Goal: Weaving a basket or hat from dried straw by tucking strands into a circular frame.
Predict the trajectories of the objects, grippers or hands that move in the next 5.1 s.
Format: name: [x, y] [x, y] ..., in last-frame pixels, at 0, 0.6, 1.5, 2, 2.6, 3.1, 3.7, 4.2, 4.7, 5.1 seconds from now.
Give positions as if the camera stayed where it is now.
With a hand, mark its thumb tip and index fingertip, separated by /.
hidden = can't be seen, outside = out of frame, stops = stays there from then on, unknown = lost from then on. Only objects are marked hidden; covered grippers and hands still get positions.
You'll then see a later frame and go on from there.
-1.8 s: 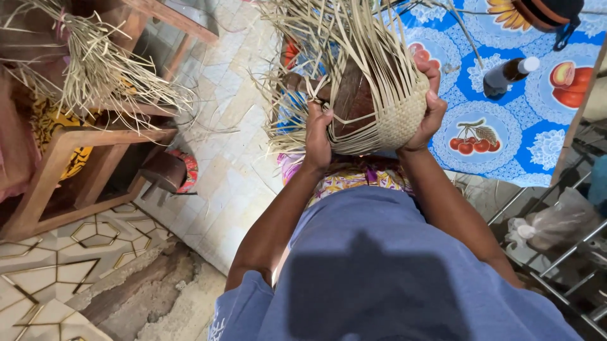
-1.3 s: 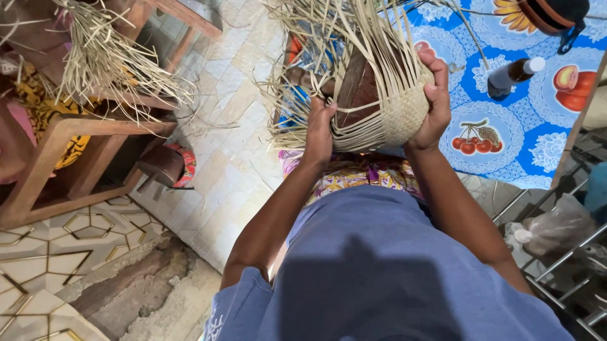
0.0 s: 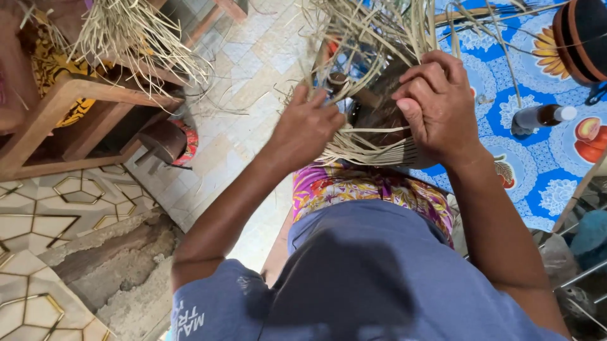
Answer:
partly woven straw basket on wooden mold: [384, 109] [396, 106] [402, 111] [407, 113] [401, 115] [417, 113] [418, 111] [427, 111] [428, 110] [435, 114]
left hand: [340, 121]/[336, 125] [388, 123]/[379, 108] [388, 139]/[377, 143] [404, 144]/[397, 149] [388, 142]/[374, 147] [387, 142]/[372, 145] [384, 146]/[379, 143] [388, 144]/[379, 143] [387, 145]/[379, 144] [412, 148]/[402, 133]
right hand: [403, 101]/[397, 96] [404, 99]/[403, 94] [406, 93]/[404, 89] [407, 94]/[406, 89] [411, 95]/[406, 82] [411, 170]/[468, 103] [436, 115]/[468, 104] [428, 122]/[486, 80] [477, 115]/[491, 111] [456, 129]/[465, 130]

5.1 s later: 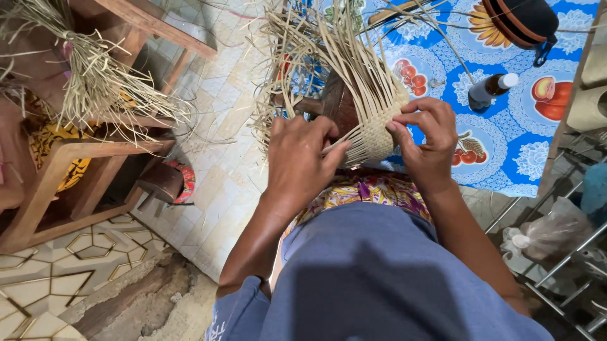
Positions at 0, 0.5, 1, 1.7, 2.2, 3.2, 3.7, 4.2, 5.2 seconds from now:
partly woven straw basket on wooden mold: [362, 112] [367, 109] [365, 106] [365, 106] [357, 114] [348, 117] [325, 117] [326, 115] [326, 111]
left hand: [348, 147]/[335, 135] [357, 137]/[362, 133] [374, 155]/[384, 151] [347, 144]/[371, 125] [315, 156]/[337, 145] [319, 148]/[318, 151] [313, 150]/[313, 148] [294, 139]/[292, 136] [264, 74]/[267, 74]
right hand: [388, 121]/[397, 120] [383, 128]/[398, 119] [390, 123]/[403, 128] [382, 121]/[402, 93] [380, 121]/[394, 102] [380, 128]/[390, 130] [312, 146]/[317, 130] [310, 141]/[325, 133] [311, 140]/[323, 134]

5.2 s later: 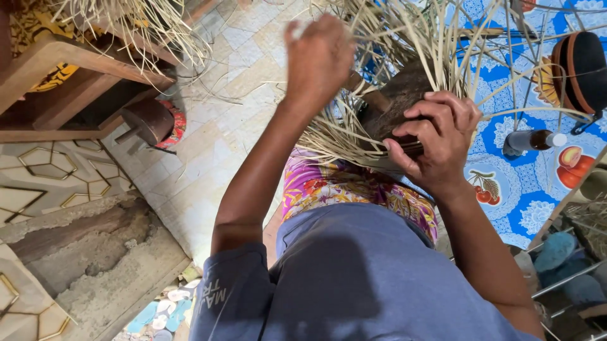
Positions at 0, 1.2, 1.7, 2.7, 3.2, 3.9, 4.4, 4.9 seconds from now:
partly woven straw basket on wooden mold: [408, 109] [408, 110] [411, 108] [407, 111] [410, 114] [421, 122] [440, 125] [447, 123]
left hand: [351, 45]/[352, 46] [361, 136]/[362, 136] [358, 74]/[351, 78] [346, 74]/[338, 83] [344, 90]/[350, 100] [391, 128]/[395, 120] [440, 135]/[416, 117] [439, 137]/[442, 79]
right hand: [387, 134]/[402, 132] [386, 135]/[400, 133] [388, 135]/[404, 133] [389, 135]/[404, 133] [392, 134]/[406, 133] [395, 136]/[412, 124] [427, 136]/[486, 105] [442, 175]/[499, 117]

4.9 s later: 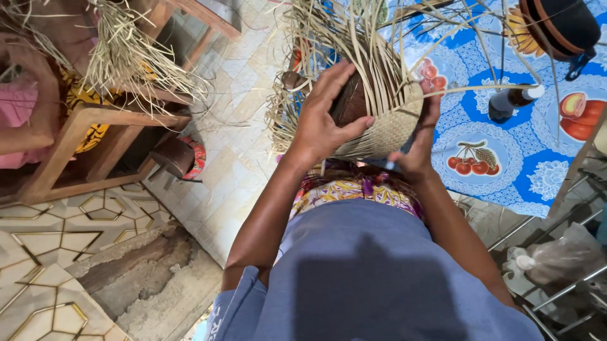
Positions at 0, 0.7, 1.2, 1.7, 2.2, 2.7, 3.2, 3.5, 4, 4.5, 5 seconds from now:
partly woven straw basket on wooden mold: [377, 106] [370, 104] [360, 106] [359, 109] [355, 113] [355, 113] [353, 111] [354, 109] [366, 110] stops
left hand: [371, 121]/[352, 67] [364, 103]/[347, 57] [361, 109]/[363, 74] [354, 112]/[360, 101] [352, 113]/[357, 108] [353, 112]/[354, 98] [362, 108]/[351, 85] [363, 108]/[346, 52] [360, 108]/[360, 73] [364, 106]/[365, 105] [368, 106]/[363, 105]
right hand: [386, 157]/[433, 88] [409, 97]/[409, 69] [398, 112]/[395, 112] [364, 117]/[372, 102] [368, 108]/[371, 99] [368, 122]/[367, 130] [372, 108]/[369, 112] [353, 80]/[361, 85] [385, 61]/[384, 58] [366, 106]/[371, 93] [373, 122]/[379, 122]

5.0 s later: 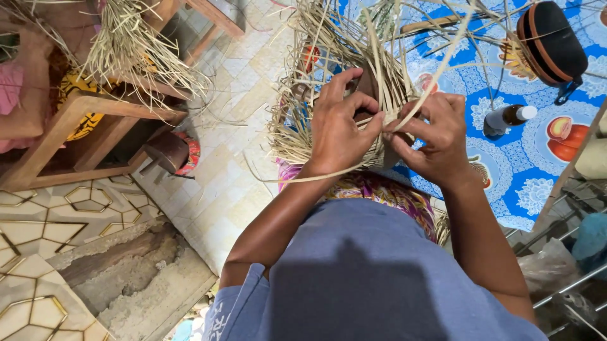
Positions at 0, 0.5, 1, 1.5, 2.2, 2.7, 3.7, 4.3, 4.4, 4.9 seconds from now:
left hand: [379, 115]/[374, 113] [380, 115]/[360, 49] [384, 114]/[377, 58] [381, 116]/[383, 113] [390, 114]/[377, 81] [387, 114]/[385, 67] [387, 114]/[390, 111] [395, 114]/[369, 49] [396, 115]/[381, 53] [394, 107]/[391, 103]
right hand: [383, 130]/[389, 131] [419, 149]/[416, 141] [412, 92]/[404, 61] [391, 112]/[395, 97] [408, 167]/[404, 178] [401, 149]/[411, 99] [395, 130]/[398, 125] [395, 98]/[399, 94] [398, 91]/[401, 89] [399, 100]/[401, 95]

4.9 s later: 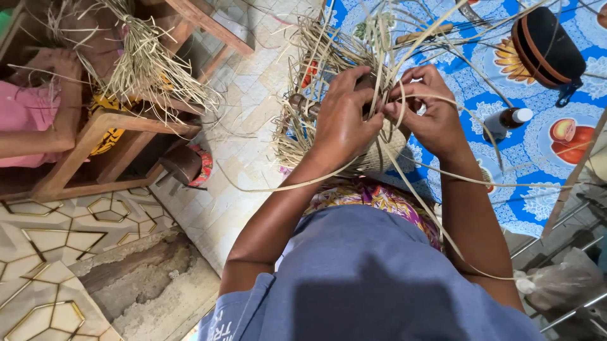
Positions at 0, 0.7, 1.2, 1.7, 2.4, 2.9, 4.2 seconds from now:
left hand: [382, 112]/[379, 108] [385, 110]/[374, 97] [390, 116]/[384, 75] [388, 115]/[392, 101] [387, 107]/[384, 101] stops
right hand: [385, 105]/[388, 100] [392, 105]/[397, 107] [419, 97]/[422, 87] [408, 105]/[405, 95] [395, 113]/[400, 109] [399, 112]/[401, 109] [402, 128]/[399, 138]

